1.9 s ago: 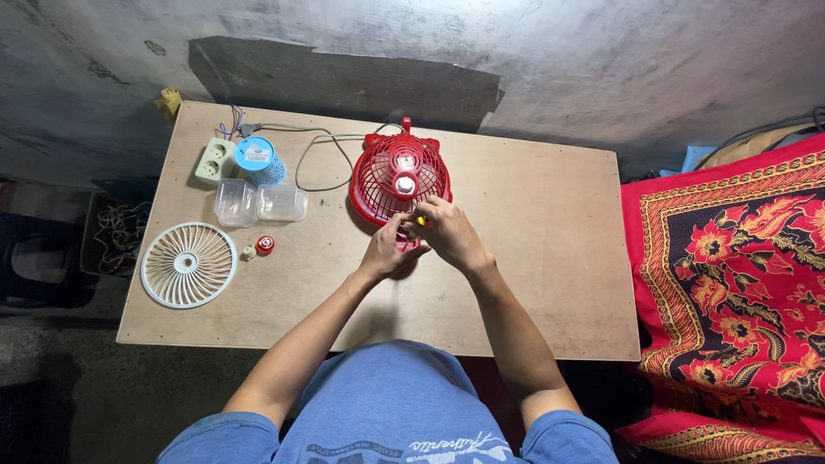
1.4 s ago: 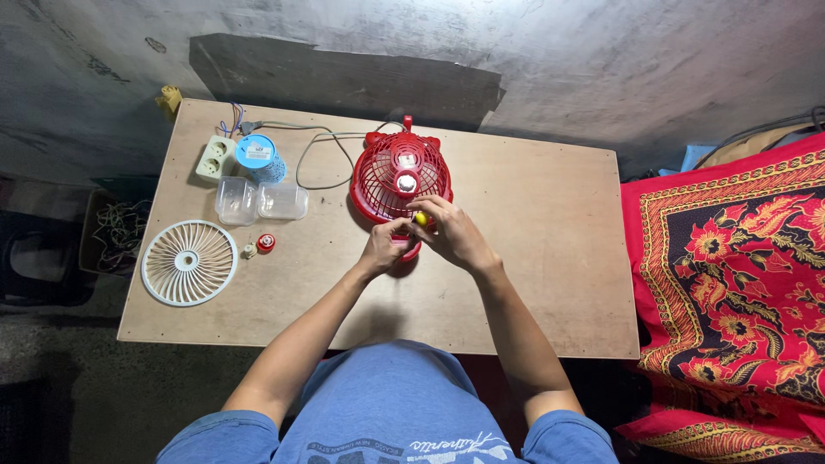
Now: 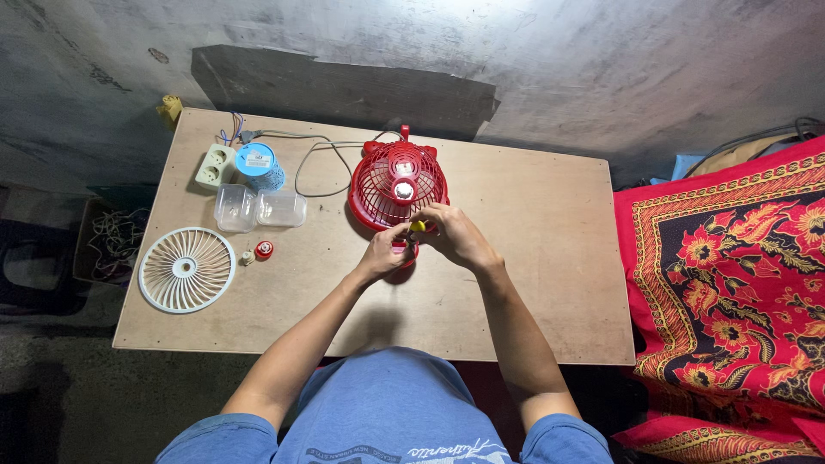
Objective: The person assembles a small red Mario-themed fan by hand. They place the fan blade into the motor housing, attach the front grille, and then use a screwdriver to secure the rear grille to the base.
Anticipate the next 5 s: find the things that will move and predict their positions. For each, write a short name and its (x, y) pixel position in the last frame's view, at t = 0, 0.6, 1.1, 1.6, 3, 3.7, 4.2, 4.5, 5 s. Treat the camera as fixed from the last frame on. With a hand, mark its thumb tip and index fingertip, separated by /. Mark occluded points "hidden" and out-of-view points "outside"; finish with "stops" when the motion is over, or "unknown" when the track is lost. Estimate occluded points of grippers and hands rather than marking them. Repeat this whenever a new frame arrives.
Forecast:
left hand: (421, 246)/(419, 226) (417, 242)/(410, 230) (425, 250)/(412, 220) (417, 240)/(411, 228) (419, 245)/(407, 214) (412, 239)/(414, 226) (418, 240)/(406, 213) (421, 241)/(408, 218) (415, 239)/(408, 228)
right hand: (415, 236)/(411, 220) (404, 229)/(414, 210) (412, 226)/(420, 219) (410, 232)/(408, 205) (409, 232)/(404, 212) (409, 225)/(415, 203) (411, 227)/(406, 211) (409, 223)/(418, 212) (410, 226)/(408, 200)

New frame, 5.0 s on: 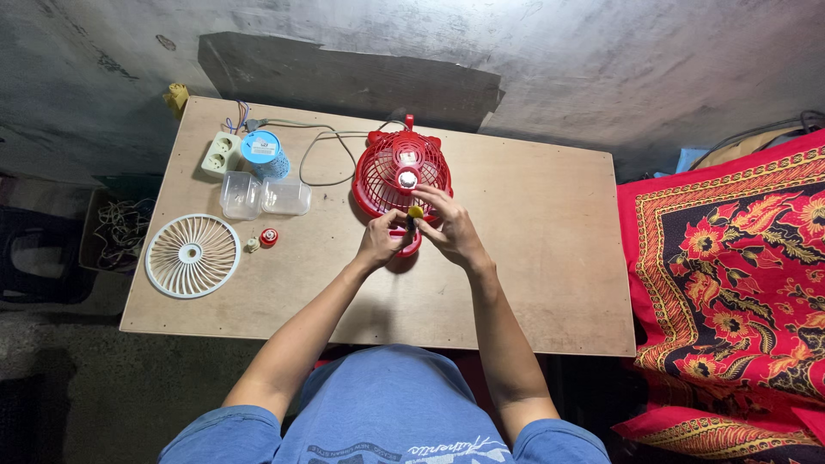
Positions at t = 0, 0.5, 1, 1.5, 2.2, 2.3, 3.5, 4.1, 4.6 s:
right hand: (414, 220)/(412, 193) (411, 217)/(424, 210) (414, 212)/(421, 196) (412, 217)/(414, 200) (411, 214)/(425, 201) (413, 220)/(412, 195) (415, 225)/(409, 200) (411, 216)/(427, 209) (413, 220)/(412, 191)

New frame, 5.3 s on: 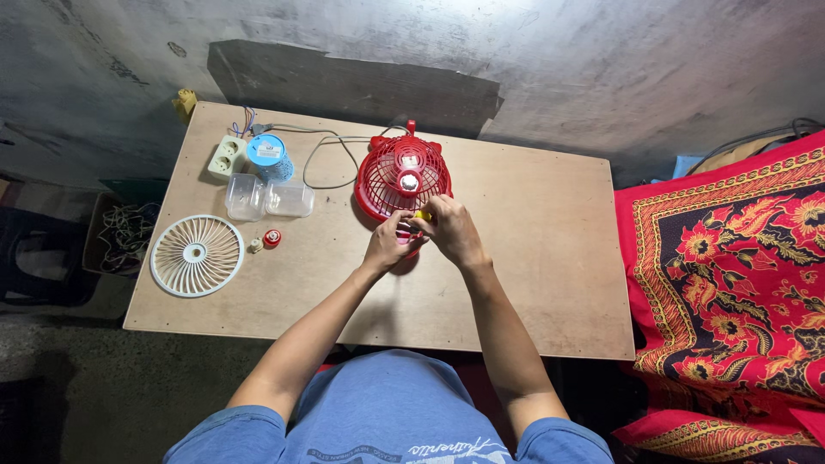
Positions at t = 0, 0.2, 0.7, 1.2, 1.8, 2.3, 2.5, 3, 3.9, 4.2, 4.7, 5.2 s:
right hand: (413, 220)/(426, 212) (407, 219)/(425, 214) (410, 227)/(406, 207) (406, 219)/(429, 216) (417, 227)/(409, 208) (409, 223)/(422, 209) (414, 226)/(414, 198) (412, 222)/(416, 207) (412, 223)/(408, 207) (410, 221)/(420, 211) (414, 226)/(410, 198) (413, 222)/(423, 211)

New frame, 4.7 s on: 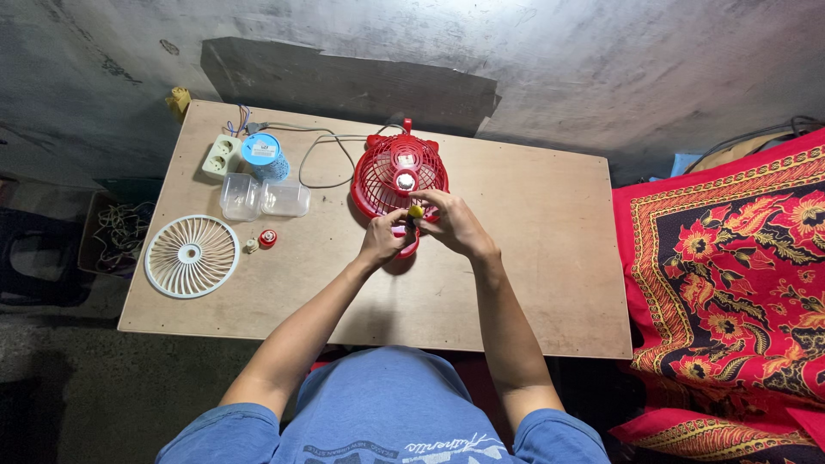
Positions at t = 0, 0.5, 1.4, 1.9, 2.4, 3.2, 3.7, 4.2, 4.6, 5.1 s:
right hand: (412, 223)/(408, 195) (411, 219)/(421, 208) (411, 218)/(423, 210) (411, 230)/(403, 204) (413, 222)/(425, 210) (413, 222)/(408, 207) (408, 218)/(420, 202) (414, 217)/(417, 207) (406, 217)/(416, 205) (413, 220)/(407, 206)

